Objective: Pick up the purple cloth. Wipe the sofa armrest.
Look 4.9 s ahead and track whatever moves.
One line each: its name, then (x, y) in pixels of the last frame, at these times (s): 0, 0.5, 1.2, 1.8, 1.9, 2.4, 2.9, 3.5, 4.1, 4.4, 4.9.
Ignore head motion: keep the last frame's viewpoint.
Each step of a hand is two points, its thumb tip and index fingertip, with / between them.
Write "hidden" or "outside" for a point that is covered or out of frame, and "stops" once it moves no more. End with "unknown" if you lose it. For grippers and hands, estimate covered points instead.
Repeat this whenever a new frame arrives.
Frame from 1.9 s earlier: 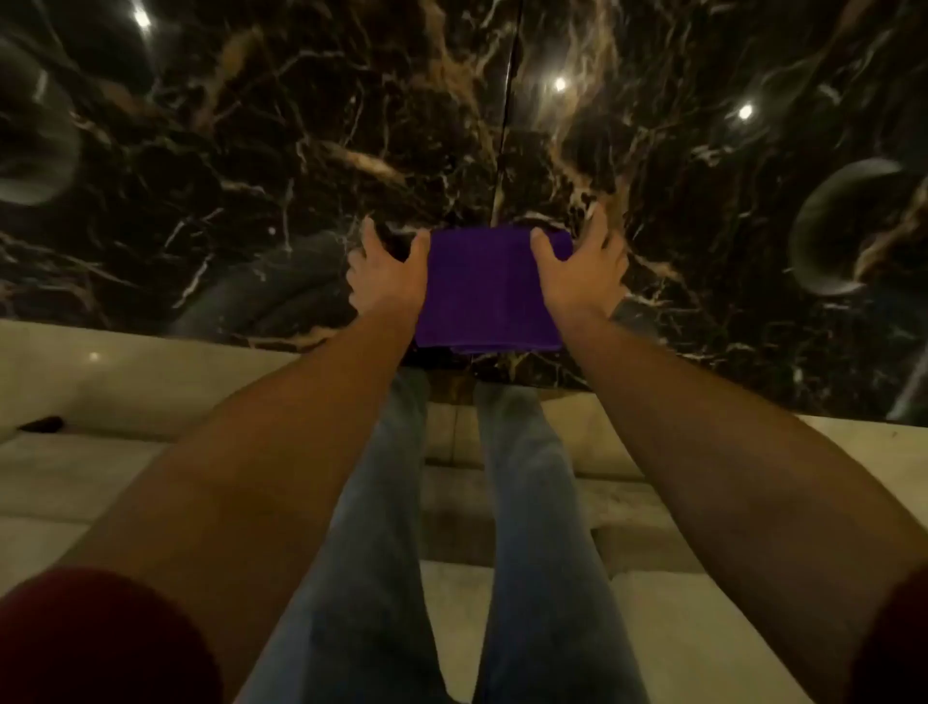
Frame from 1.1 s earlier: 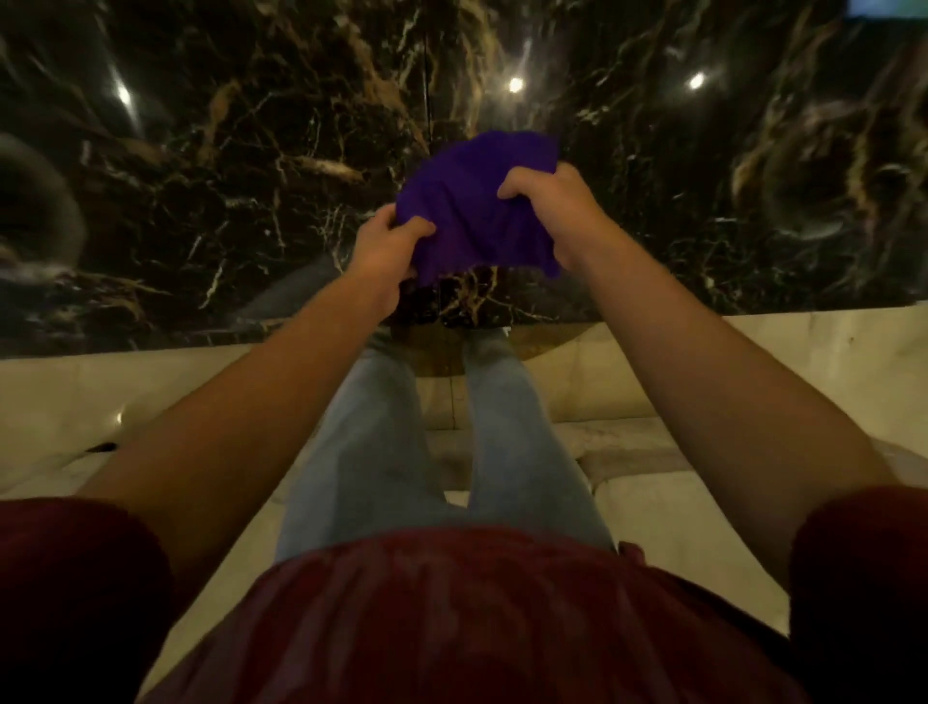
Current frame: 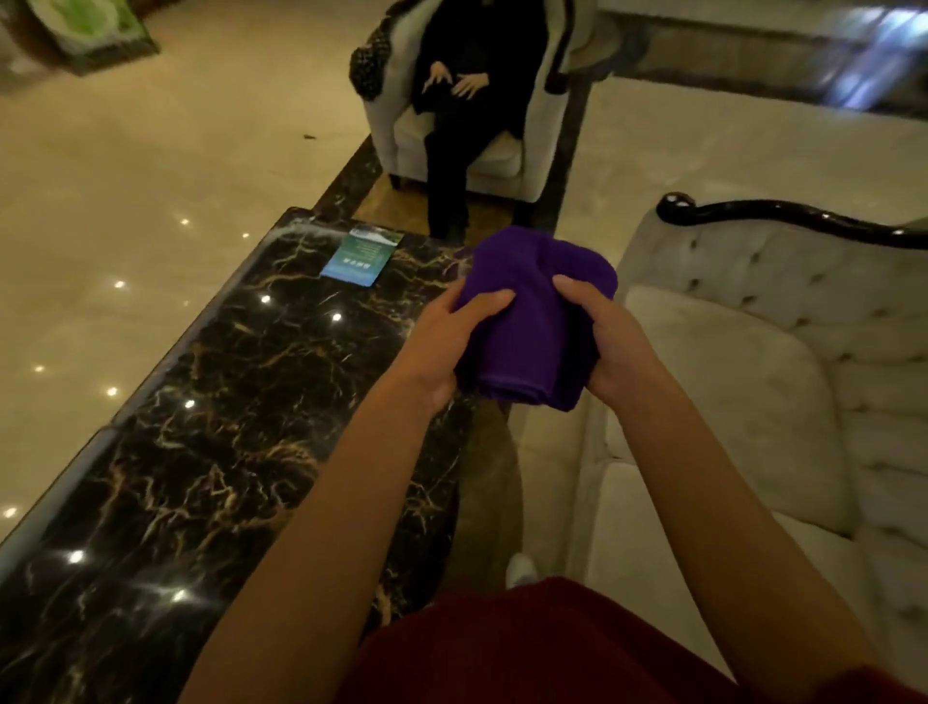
purple cloth: (535, 319) (666, 294) (700, 239) (753, 193) (758, 183) (770, 190) (747, 165) (690, 184) (686, 192) (691, 197) (715, 176)
left hand: (516, 295)/(507, 276) (686, 229)/(690, 244) (658, 214)/(650, 235) (759, 170)/(764, 171) (766, 162)/(773, 162) (712, 168)/(703, 174) (671, 197)/(653, 178) (666, 222)/(660, 208) (668, 216)/(660, 205) (668, 218)/(660, 206) (664, 223)/(659, 208)
right hand: (549, 283)/(541, 276) (714, 272)/(656, 272) (717, 221)/(718, 218) (788, 177)/(766, 189) (790, 163)/(758, 186) (779, 173)/(780, 187) (743, 163)/(754, 156) (679, 183)/(694, 174) (672, 191)/(677, 187) (680, 199)/(683, 193) (707, 176)/(712, 175)

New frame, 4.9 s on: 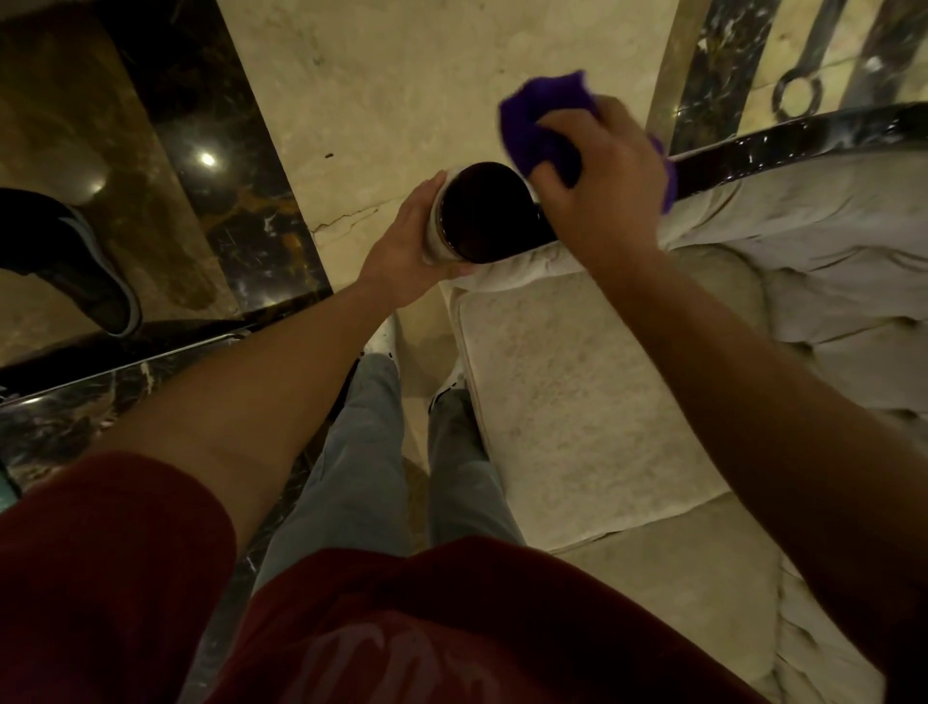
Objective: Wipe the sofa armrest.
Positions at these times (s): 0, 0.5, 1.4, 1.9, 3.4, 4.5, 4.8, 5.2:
purple cloth: (566, 138) (557, 208) (679, 162) (691, 153) (849, 88) outside outside (899, 97)
left hand: (474, 269)/(440, 180) (478, 264)/(441, 177) (553, 242)/(530, 188) (628, 211)/(606, 161) (725, 120)/(681, 108) (822, 108)/(767, 72) (841, 98)/(782, 70) (872, 82)/(796, 34)
right hand: (544, 159)/(554, 115) (527, 246)/(528, 230) (630, 190)/(645, 175) (649, 191)/(662, 165) (821, 103)/(833, 76) outside outside (858, 105)/(870, 90)

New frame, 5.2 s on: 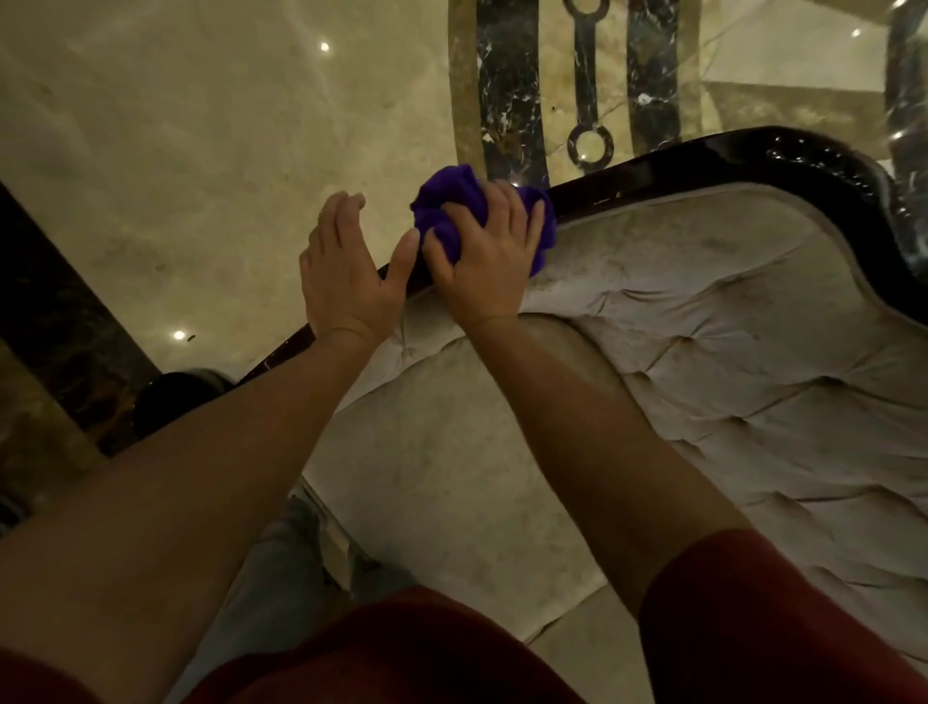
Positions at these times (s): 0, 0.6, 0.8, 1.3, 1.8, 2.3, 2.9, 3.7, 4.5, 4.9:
purple cloth: (471, 215) (529, 184) (572, 167) (562, 176) (582, 174) (743, 127) (774, 126) outside outside (816, 115)
left hand: (406, 229)/(357, 203) (408, 242)/(361, 217) (408, 244)/(361, 222) (418, 244)/(380, 248) (501, 242)/(466, 221) (535, 236)/(524, 193) (672, 187)/(635, 156) (675, 189)/(618, 161) stops
right hand: (435, 234)/(451, 215) (496, 200)/(516, 186) (535, 182)/(556, 167) (516, 185)/(536, 176) (537, 182)/(558, 169) (695, 133)/(721, 118) (726, 132)/(762, 109) (913, 243)/outside (913, 188)/(916, 201) (761, 133)/(816, 98)

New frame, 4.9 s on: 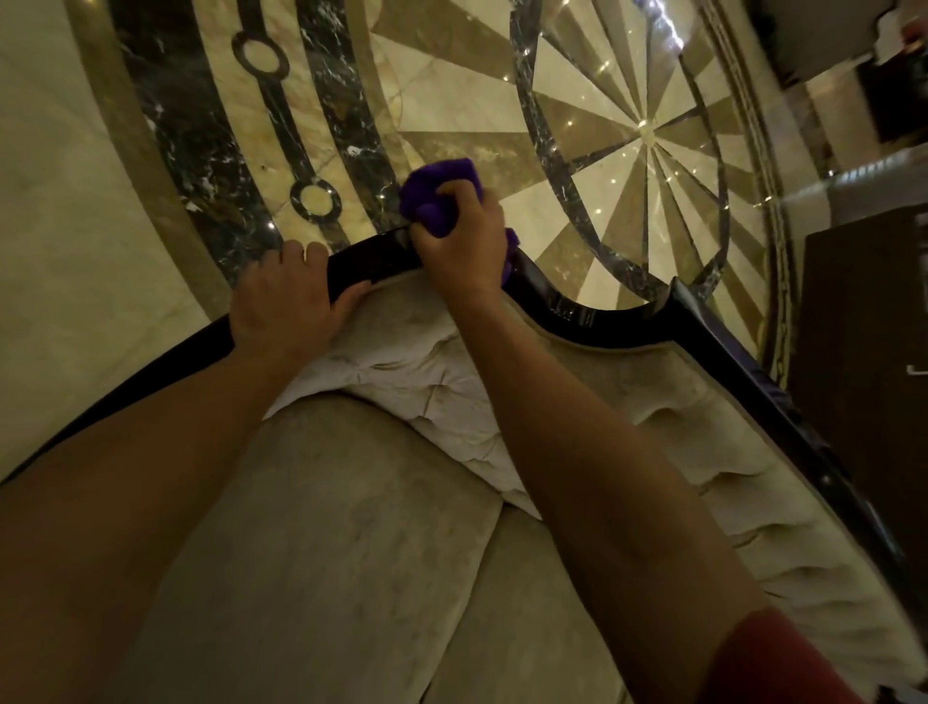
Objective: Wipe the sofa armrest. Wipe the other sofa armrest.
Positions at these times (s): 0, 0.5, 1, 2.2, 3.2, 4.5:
purple cloth: (447, 210) (579, 226) (508, 236) (887, 665) outside outside
left hand: (365, 279)/(308, 265) (365, 280)/(304, 264) (365, 278)/(305, 265) (817, 562)/(776, 562) outside outside
right hand: (413, 229)/(443, 196) (550, 251)/(575, 222) (491, 250)/(505, 221) (891, 621)/outside outside outside

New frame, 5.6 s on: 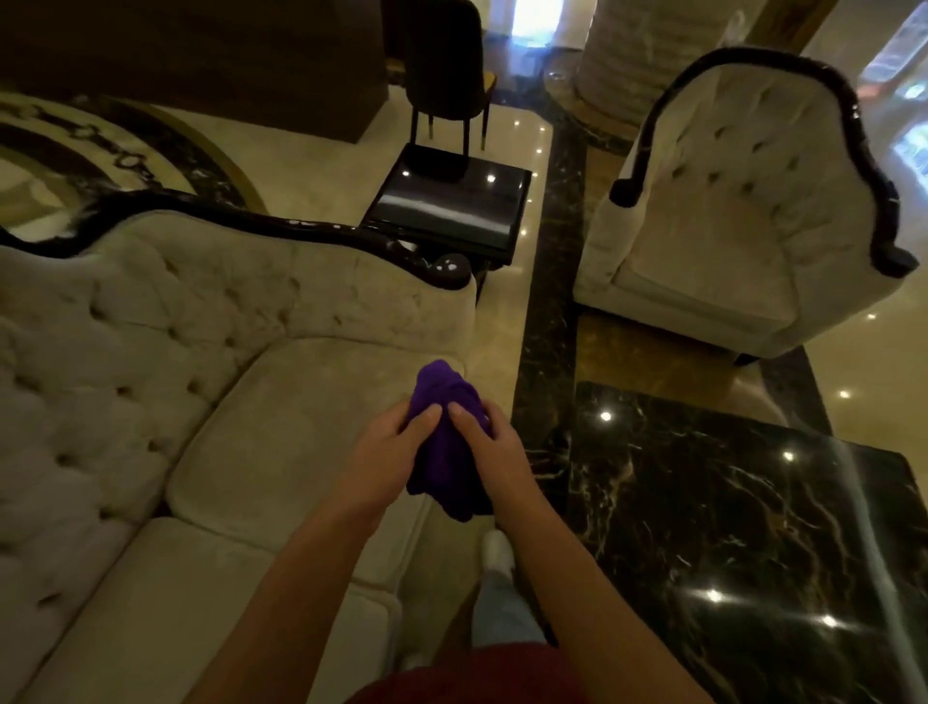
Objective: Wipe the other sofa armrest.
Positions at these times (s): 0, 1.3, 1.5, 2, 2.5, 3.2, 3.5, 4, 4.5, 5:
purple cloth: (447, 440) (459, 238) (463, 231) (447, 253) (450, 269) (439, 255) (459, 242) (442, 260) (404, 252) (361, 232)
left hand: (435, 404)/(451, 396) (406, 216)/(410, 219) (400, 219)/(400, 224) (403, 229)/(390, 239) (401, 225)/(391, 239) (400, 226)/(390, 243) (400, 226)/(390, 243) (390, 210)/(392, 227) (335, 255)/(321, 269) (345, 260)/(322, 276)
right hand: (445, 403)/(455, 395) (455, 220)/(462, 212) (458, 213)/(467, 210) (446, 238)/(448, 236) (448, 270)/(449, 265) (436, 235)/(442, 241) (459, 217)/(461, 223) (428, 245)/(429, 247) (401, 231)/(402, 233) (350, 213)/(350, 213)

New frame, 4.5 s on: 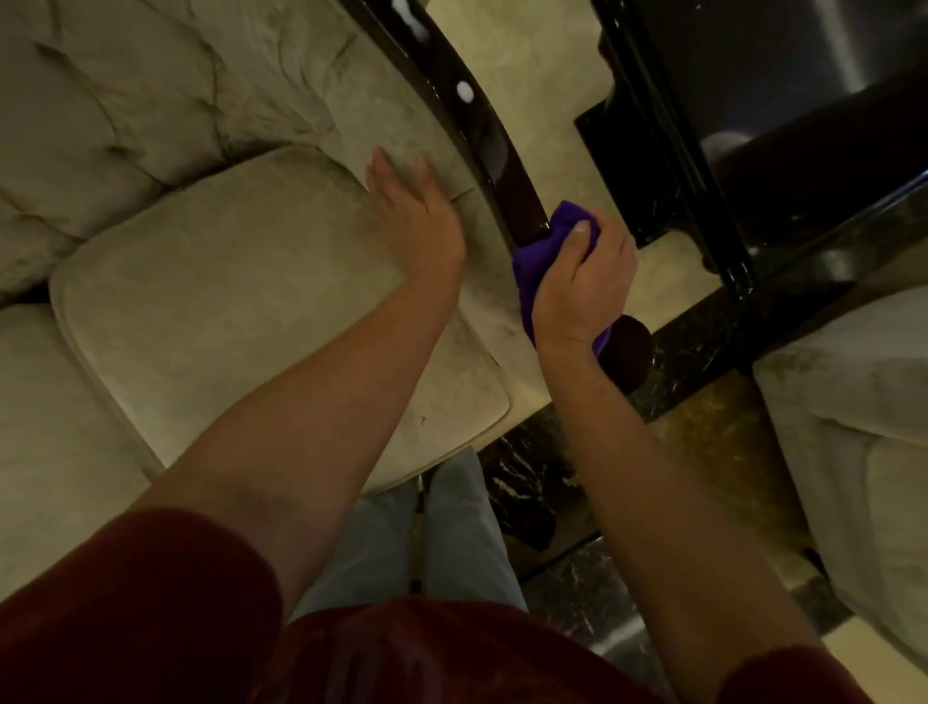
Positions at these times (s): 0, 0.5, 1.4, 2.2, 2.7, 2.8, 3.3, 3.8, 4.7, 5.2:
purple cloth: (552, 271) (505, 159) (431, 58) outside outside outside outside outside outside outside
left hand: (416, 162)/(376, 156) (442, 166)/(384, 156) (281, 0)/(228, 26) outside outside outside outside outside unknown
right hand: (588, 228)/(593, 217) (518, 85)/(527, 71) outside outside outside outside outside outside outside outside

